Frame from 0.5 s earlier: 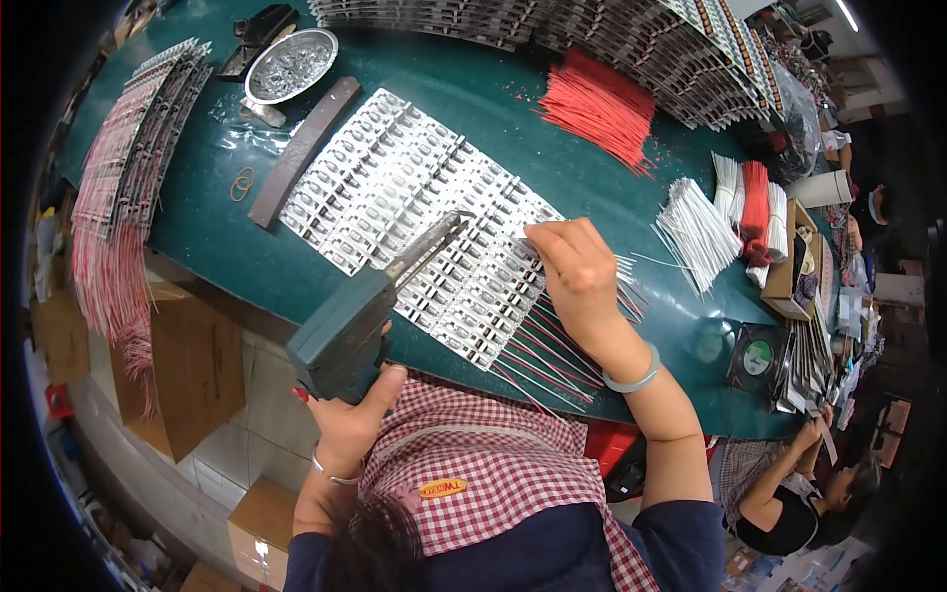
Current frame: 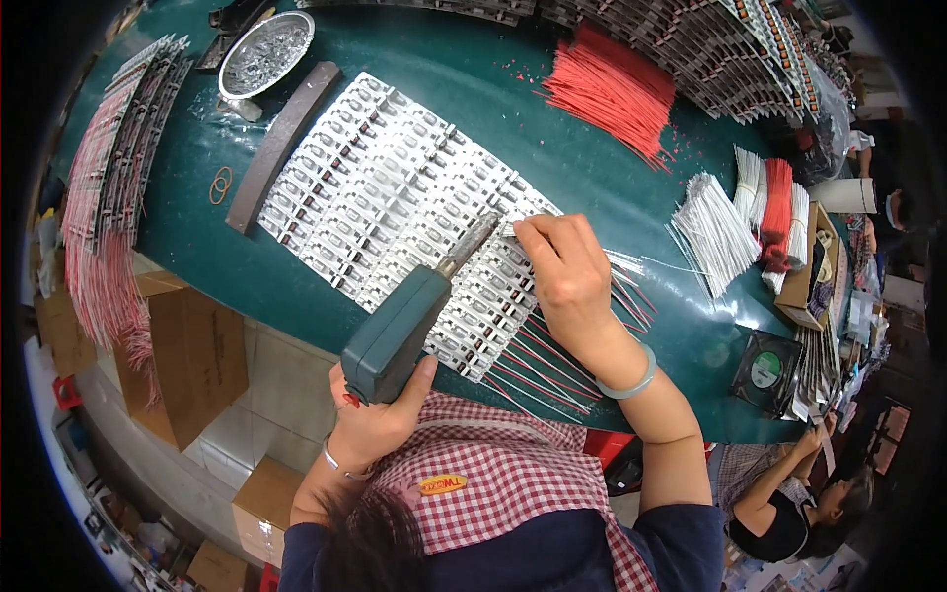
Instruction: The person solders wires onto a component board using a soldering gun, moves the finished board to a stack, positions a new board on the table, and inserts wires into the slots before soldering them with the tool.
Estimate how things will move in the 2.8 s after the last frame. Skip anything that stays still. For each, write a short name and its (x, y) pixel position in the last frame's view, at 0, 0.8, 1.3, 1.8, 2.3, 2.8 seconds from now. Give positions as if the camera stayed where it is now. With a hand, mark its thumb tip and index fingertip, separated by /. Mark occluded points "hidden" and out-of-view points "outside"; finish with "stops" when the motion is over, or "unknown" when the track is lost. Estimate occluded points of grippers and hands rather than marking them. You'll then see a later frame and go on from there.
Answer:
dark green soldering gun: (405, 321) (417, 322) (396, 334) (407, 338) (397, 339) (388, 344)
left hand: (430, 360)/(420, 339) (435, 361)/(425, 342) (425, 373)/(415, 355) (423, 373)/(413, 353) (420, 375)/(412, 360) (419, 378)/(409, 365)
right hand: (537, 255)/(527, 225) (530, 255)/(523, 222) (531, 260)/(524, 227) (526, 268)/(516, 234) stops

